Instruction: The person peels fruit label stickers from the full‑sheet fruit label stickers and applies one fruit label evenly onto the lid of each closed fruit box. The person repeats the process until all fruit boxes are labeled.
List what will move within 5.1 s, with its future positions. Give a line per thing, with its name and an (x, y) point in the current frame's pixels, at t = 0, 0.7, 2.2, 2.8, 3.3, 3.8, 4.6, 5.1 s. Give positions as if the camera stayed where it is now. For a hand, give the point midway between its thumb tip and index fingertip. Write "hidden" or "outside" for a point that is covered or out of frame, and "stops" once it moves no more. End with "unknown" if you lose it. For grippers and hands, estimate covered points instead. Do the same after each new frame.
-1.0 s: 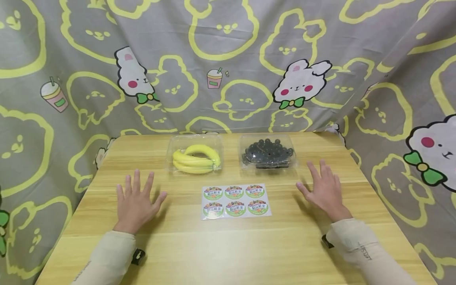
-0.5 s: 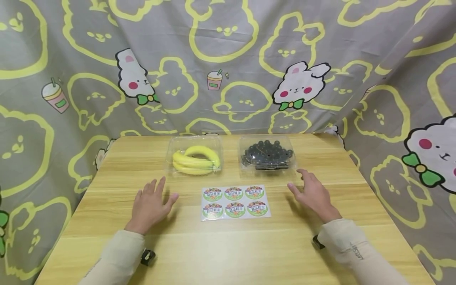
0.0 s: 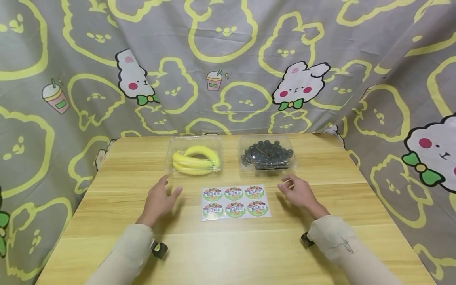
clear plastic box of bananas: (195, 157) (195, 157) (194, 157) (194, 157) (195, 158) (199, 163) stops
left hand: (172, 182) (159, 173) (162, 170) (163, 169) (163, 172) (166, 176) (169, 180) (168, 180)
right hand: (281, 183) (240, 183) (219, 163) (220, 164) (222, 167) (226, 171) (228, 174) (228, 174)

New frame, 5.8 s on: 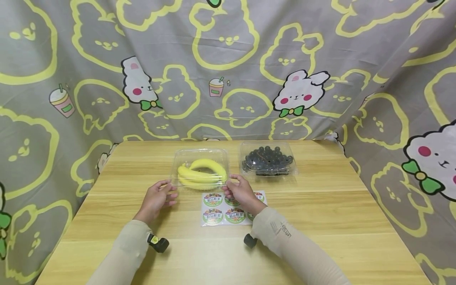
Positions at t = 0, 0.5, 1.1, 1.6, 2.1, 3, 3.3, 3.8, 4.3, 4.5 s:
white sheet of fruit labels: (234, 208) (234, 208) (234, 208) (234, 208) (235, 208) (239, 208) (239, 209) (241, 209) (242, 208) (244, 207)
left hand: (169, 184) (168, 180) (170, 180) (171, 180) (171, 179) stops
right hand: (228, 179) (230, 178) (233, 182) (243, 193) (253, 197) (256, 201) (257, 201) (258, 202) (259, 200) (261, 198)

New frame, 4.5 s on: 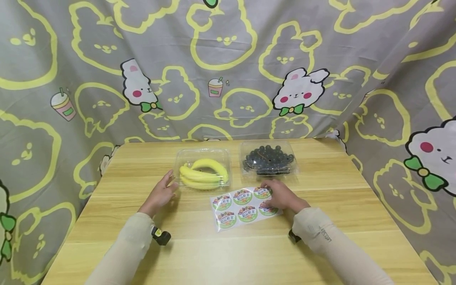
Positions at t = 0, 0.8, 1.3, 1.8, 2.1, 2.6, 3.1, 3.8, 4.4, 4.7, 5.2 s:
white sheet of fruit labels: (245, 207) (243, 206) (248, 205) (250, 206) (250, 205) (250, 202) (250, 199) (249, 196) (248, 195) stops
round fruit label sticker: (222, 203) (221, 205) (225, 204) (227, 205) (226, 204) (226, 201) (224, 197) (224, 194) (221, 192) stops
right hand: (262, 197) (271, 190) (275, 191) (276, 190) (277, 189) (279, 186) (279, 184) (280, 181) (279, 180) (278, 182) (278, 184)

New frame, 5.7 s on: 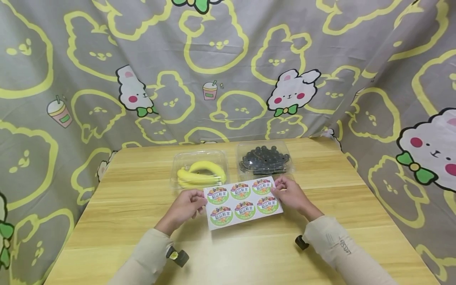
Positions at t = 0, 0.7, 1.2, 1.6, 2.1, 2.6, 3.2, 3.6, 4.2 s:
round fruit label sticker: (217, 196) (215, 197) (217, 198) (219, 197) (220, 197) (222, 196) (223, 196) (225, 196) (227, 197)
left hand: (207, 202) (202, 205) (204, 204) (207, 204) (208, 204) (211, 203) (213, 202) (215, 203) (218, 203)
right hand: (274, 189) (273, 192) (273, 191) (274, 191) (274, 188) (273, 185) (262, 183) (251, 188) (236, 197)

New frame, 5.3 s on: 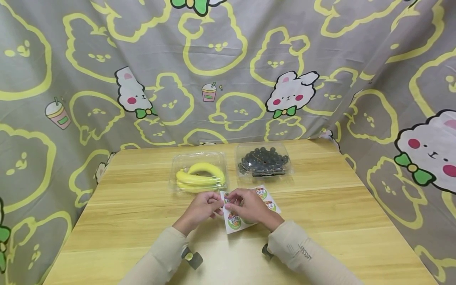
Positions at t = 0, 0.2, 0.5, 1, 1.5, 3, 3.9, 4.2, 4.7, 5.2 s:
round fruit label sticker: (228, 199) (228, 199) (228, 199) (229, 199) (230, 199) (236, 198) stops
right hand: (226, 204) (226, 205) (226, 204) (227, 204) (228, 205) (240, 200) (243, 198) stops

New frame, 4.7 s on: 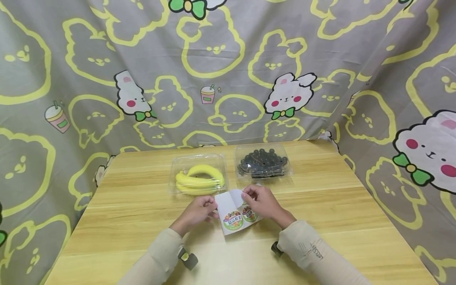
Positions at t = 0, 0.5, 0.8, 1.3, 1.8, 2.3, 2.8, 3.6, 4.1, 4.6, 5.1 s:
right hand: (243, 198) (244, 197) (245, 197) (246, 195) (249, 195) stops

